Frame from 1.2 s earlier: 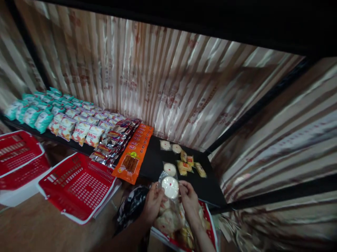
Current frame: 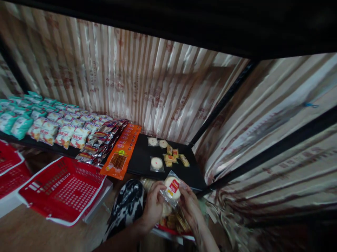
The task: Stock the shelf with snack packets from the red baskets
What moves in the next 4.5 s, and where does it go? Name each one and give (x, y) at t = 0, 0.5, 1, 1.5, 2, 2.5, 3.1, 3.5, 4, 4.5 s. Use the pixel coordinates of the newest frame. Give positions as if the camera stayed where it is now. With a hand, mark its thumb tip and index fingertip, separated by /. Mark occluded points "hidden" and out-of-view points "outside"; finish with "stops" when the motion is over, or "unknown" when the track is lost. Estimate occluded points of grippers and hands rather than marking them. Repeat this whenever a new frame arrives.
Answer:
round white cake packet with red label: (172, 188) (176, 183) (166, 176) (155, 150) (147, 138) (150, 137) (147, 134) stops
left hand: (161, 197)/(167, 192) (175, 196)/(168, 191) (160, 172)/(158, 171) (151, 144)/(148, 140) (143, 136)/(142, 132) (146, 134)/(145, 129) (145, 139)/(147, 135) (142, 138)/(146, 134) (134, 138)/(137, 135) (132, 145)/(131, 139)
right hand: (178, 186)/(178, 181) (184, 188)/(186, 187) (170, 178)/(170, 174) (157, 150)/(157, 150) (149, 138)/(148, 138) (151, 138)/(150, 142) (149, 136)/(149, 136) (149, 134)/(149, 134) (142, 146)/(139, 147) (140, 149)/(137, 149)

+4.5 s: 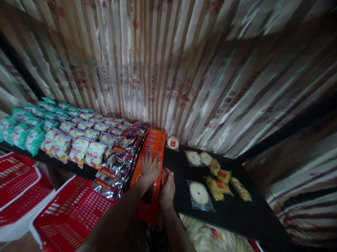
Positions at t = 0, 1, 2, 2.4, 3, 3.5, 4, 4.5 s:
round white cake packet with red label: (199, 194) (199, 194) (199, 194) (201, 205) (211, 200) (222, 212) (209, 193) (183, 148)
left hand: (158, 162)/(157, 153) (157, 162)/(155, 153) (194, 200)/(198, 191) (197, 215)/(198, 202) (208, 199)/(206, 198) (229, 218)/(216, 207) (200, 190)/(201, 180) (185, 155)/(184, 148)
right hand: (172, 173)/(166, 168) (169, 174)/(164, 168) (209, 209)/(204, 200) (214, 218)/(207, 209) (235, 217)/(225, 200) (247, 233)/(235, 221) (219, 195)/(215, 192) (186, 150)/(185, 152)

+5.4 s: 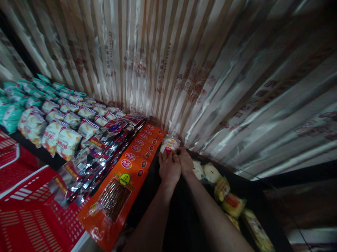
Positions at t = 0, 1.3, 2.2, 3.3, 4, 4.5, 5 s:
left hand: (174, 155)/(173, 150) (116, 162)/(116, 155) (139, 160)/(143, 155) outside outside outside outside/(189, 242)
right hand: (175, 150)/(177, 150) (148, 188)/(148, 175) (158, 201)/(156, 188) outside outside unknown

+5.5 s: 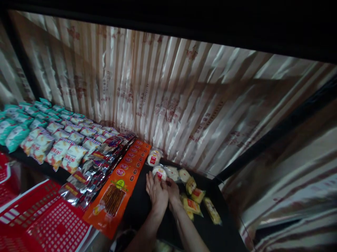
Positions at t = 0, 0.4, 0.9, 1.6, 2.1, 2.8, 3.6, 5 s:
round white cake packet with red label: (159, 174) (153, 164) stops
left hand: (161, 182)/(157, 174) (157, 172)/(155, 167) (155, 170)/(153, 166) (156, 170)/(155, 167) (173, 200)/(176, 202) outside outside outside/(159, 242)
right hand: (162, 180)/(162, 180) (156, 171)/(155, 169) (155, 168)/(155, 168) (160, 171)/(161, 169) outside/(172, 247) outside outside outside

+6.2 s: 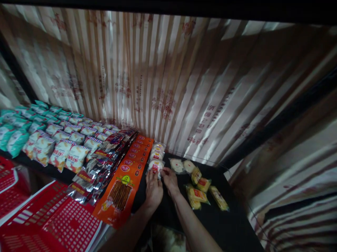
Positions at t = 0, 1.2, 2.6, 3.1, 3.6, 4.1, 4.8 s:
round white cake packet with red label: hidden hidden outside outside (177, 250) (162, 211) (157, 201)
left hand: (157, 181)/(156, 171) (156, 179)/(157, 169) outside outside (161, 251)/(168, 247) (152, 218)/(153, 221) (148, 196)/(151, 200)
right hand: (161, 170)/(161, 169) (163, 169)/(163, 167) outside outside (191, 248)/(193, 251) (175, 227)/(179, 222) (165, 202)/(164, 188)

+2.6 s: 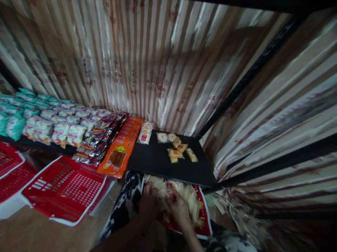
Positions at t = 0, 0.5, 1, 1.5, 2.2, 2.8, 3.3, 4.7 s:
round white cake packet with red label: (162, 198) (165, 189) (159, 182) (150, 164) (146, 158) (144, 148) (144, 142) (143, 142)
left hand: (155, 198)/(158, 191) (163, 204)/(161, 189) (148, 182)/(153, 181) (141, 166)/(143, 169) (138, 154)/(141, 157) (140, 141)/(144, 138) (139, 148)/(143, 143) (151, 192)/(156, 190)
right hand: (168, 196)/(168, 197) (172, 185)/(173, 185) (166, 176)/(168, 180) (158, 169)/(161, 168) (151, 156)/(151, 149) (145, 150)/(145, 152) (146, 142)/(146, 144) (164, 192)/(164, 190)

